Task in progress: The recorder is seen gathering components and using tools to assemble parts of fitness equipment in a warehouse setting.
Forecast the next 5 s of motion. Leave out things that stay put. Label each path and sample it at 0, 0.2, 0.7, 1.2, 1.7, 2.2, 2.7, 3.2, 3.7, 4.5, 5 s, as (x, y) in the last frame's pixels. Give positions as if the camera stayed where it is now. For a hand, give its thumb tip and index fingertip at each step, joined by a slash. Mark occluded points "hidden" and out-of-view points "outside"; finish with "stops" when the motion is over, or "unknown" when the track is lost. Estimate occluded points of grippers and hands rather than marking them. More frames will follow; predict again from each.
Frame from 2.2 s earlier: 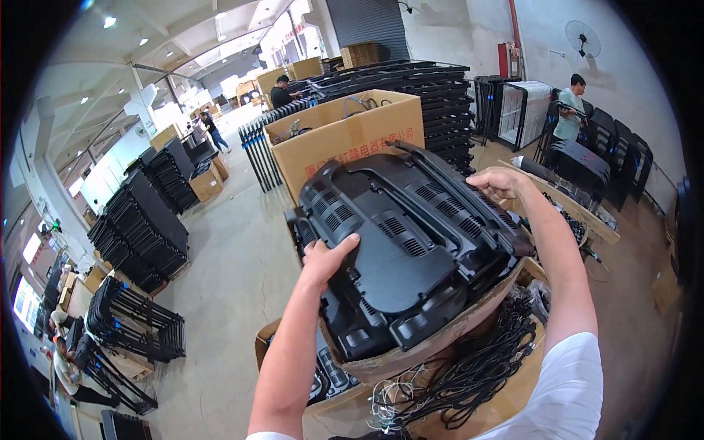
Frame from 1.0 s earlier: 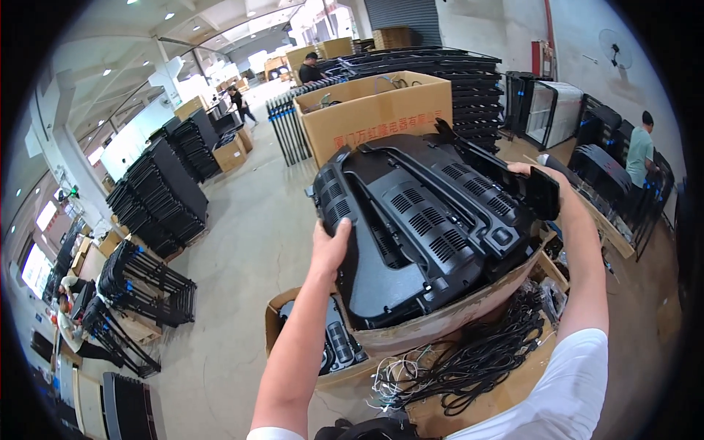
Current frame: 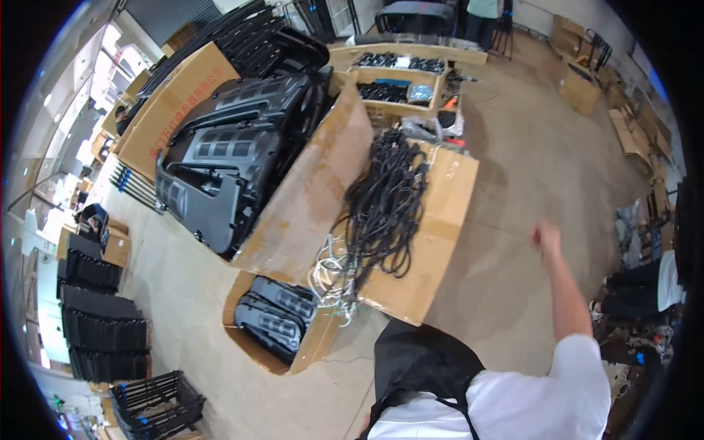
black metal frame with blue clips: hidden hidden hidden hidden hidden (422, 40) (422, 40) (421, 39) (424, 25) (424, 17) (426, 43)
left hand: (378, 401)/(374, 403) (400, 388)/(396, 389) (447, 331)/(441, 334) (505, 214)/(498, 219) (518, 128)/(514, 135) (514, 102)/(511, 108) (488, 39)/(484, 40) (454, 13)/(449, 16) outside/(447, 2) (489, 11)/(487, 15) (475, 83)/(477, 91)
right hand: (537, 225)/(536, 236) (523, 365)/(522, 366) (538, 267)/(534, 270) (562, 259)/(560, 265) (568, 183)/(565, 184) (565, 137)/(566, 140) (549, 100)/(549, 101) (508, 59)/(508, 62) (476, 47)/(478, 51) (476, 10)/(473, 13) outside

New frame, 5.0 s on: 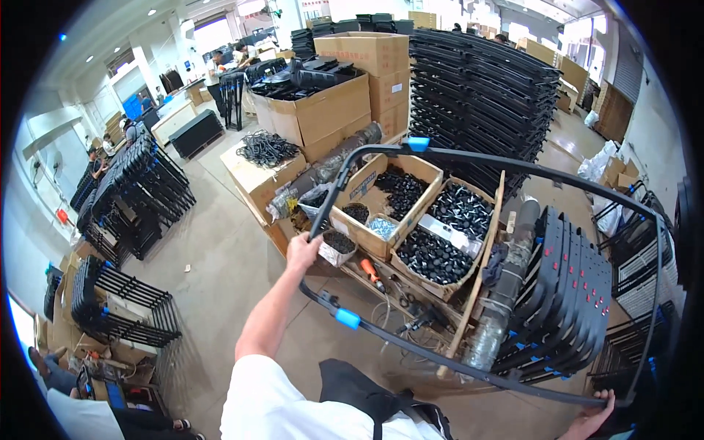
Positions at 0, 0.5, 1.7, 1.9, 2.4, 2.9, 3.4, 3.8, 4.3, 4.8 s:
black metal frame with blue clips: (484, 264) (404, 231) (390, 259) stops
black pneumatic drill: (424, 319) (424, 319) (429, 323) (422, 361) (500, 347) (499, 344) (497, 351) (504, 348) (416, 248) (339, 193)
left hand: (321, 237)/(319, 243) (286, 190)/(283, 194) (382, 224)/(384, 223) (451, 280)/(455, 283) (519, 339)/(514, 351) (514, 342)/(512, 349) (516, 352)/(512, 357) (523, 348)/(521, 352) (431, 229)/(427, 242) (349, 181)/(343, 192)
right hand: (616, 399)/(609, 392) (528, 314)/(522, 311) (423, 331)/(422, 334) (413, 368)/(418, 371) (488, 354)/(489, 364) (487, 352)/(493, 359) (483, 365)/(485, 368) (492, 364)/(493, 359) (414, 264)/(431, 243) (339, 203)/(350, 192)

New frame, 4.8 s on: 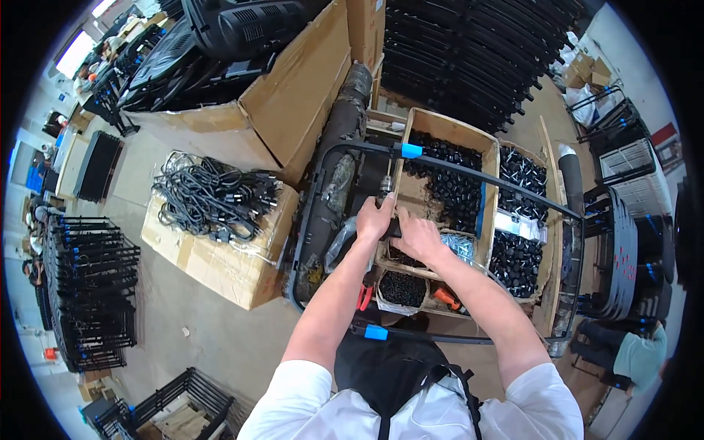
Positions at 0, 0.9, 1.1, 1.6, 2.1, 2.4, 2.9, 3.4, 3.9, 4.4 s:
black pneumatic drill: (389, 223) (391, 215) (393, 214) (391, 215) (389, 220) (400, 226) (403, 219) stops
left hand: (393, 195)/(380, 206) (396, 191)/(379, 199) (399, 190)/(378, 195) (398, 191)/(374, 195) (396, 199)/(374, 199) (406, 208)/(385, 208) (412, 201)/(390, 200) stops
right hand: (396, 241)/(407, 218) (395, 235)/(407, 203) (395, 232)/(407, 197) (393, 232)/(400, 210) (393, 239)/(398, 213) (404, 247)/(414, 222) (408, 240)/(420, 213) (410, 235)/(423, 203) (409, 235)/(414, 212) (408, 239)/(414, 215)

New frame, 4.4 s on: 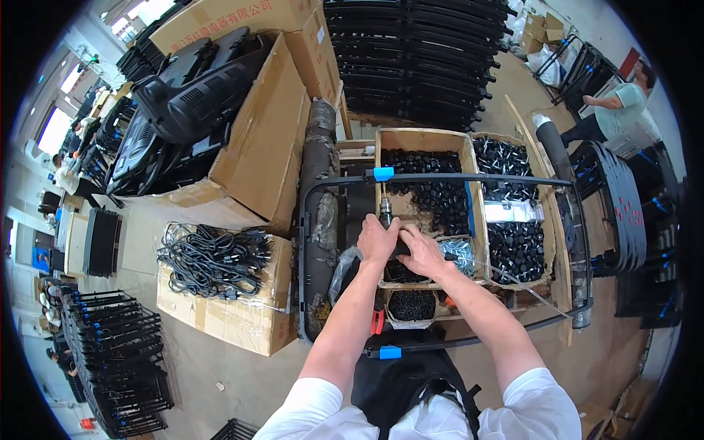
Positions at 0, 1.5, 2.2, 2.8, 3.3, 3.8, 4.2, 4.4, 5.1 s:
black pneumatic drill: (393, 240) (379, 391) (379, 384) (376, 387) (385, 393) (391, 387) stops
left hand: (398, 221)/(376, 224) (378, 371)/(375, 375) (378, 362)/(374, 364) (376, 365)/(375, 366) (384, 371)/(382, 374) (390, 365)/(387, 370) (390, 360)/(386, 363) (391, 359)/(387, 362) (392, 367)/(390, 369)
right hand: (402, 259)/(401, 235) (386, 399)/(391, 380) (386, 394)/(390, 372) (384, 396)/(385, 385) (391, 400)/(394, 386) (398, 396)/(404, 373) (397, 393)/(404, 367) (398, 392)/(404, 369) (400, 398)/(401, 387)

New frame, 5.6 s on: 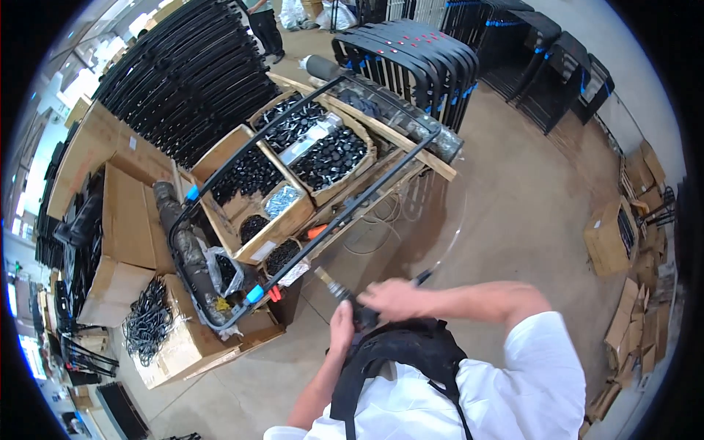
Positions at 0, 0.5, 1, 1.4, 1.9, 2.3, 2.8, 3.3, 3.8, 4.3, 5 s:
black pneumatic drill: (361, 311) (425, 229) (381, 188) stops
black knob with threaded stud: hidden hidden hidden hidden (321, 158) (330, 72) (339, 72) stops
black knob with threaded stud: hidden hidden hidden hidden (355, 145) (385, 136) (420, 139) (442, 136) (439, 142) (440, 144) (446, 149)
left hand: (345, 304)/(353, 309) (368, 260)/(369, 264) (323, 187)/(323, 185) (327, 185)/(329, 180) (325, 168)/(323, 167) (331, 85)/(332, 86) (335, 81)/(338, 77) (334, 80)/(337, 75) (339, 78)/(341, 76) stops
right hand: (381, 314)/(368, 300) (430, 243)/(429, 225) (390, 198)/(395, 181) (379, 186)/(380, 189) (358, 144)/(354, 145) (383, 136)/(384, 135) (420, 144)/(419, 137) (445, 141)/(442, 133) (440, 146)/(439, 140) (433, 143)/(447, 143) (454, 156)/(457, 151)

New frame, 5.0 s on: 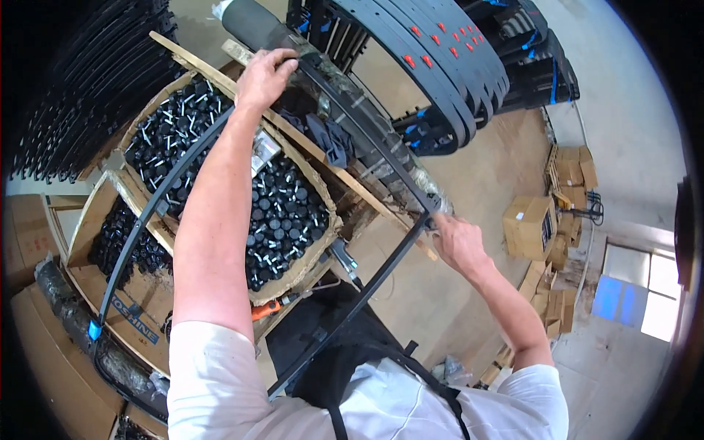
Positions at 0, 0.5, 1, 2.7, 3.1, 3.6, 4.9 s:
black knob with threaded stud: (292, 64) (285, 68) (276, 62) (258, 80) (258, 80) (258, 80) hidden
black knob with threaded stud: hidden hidden hidden hidden (140, 147) (145, 293) (308, 360)
black knob with threaded stud: hidden hidden hidden hidden (193, 136) (191, 195) (113, 198)
left hand: (288, 67)/(288, 58) (301, 70)/(279, 41) (274, 66)/(259, 40) (150, 168)/(152, 156) (148, 156)/(142, 154) (140, 295)/(137, 276) (315, 366)/(302, 354)
right hand: (441, 240)/(444, 231) (424, 228)/(437, 226) (423, 225)/(436, 227) (286, 190)/(289, 184) (200, 149)/(195, 146) (195, 200)/(183, 187) (125, 216)/(129, 193)

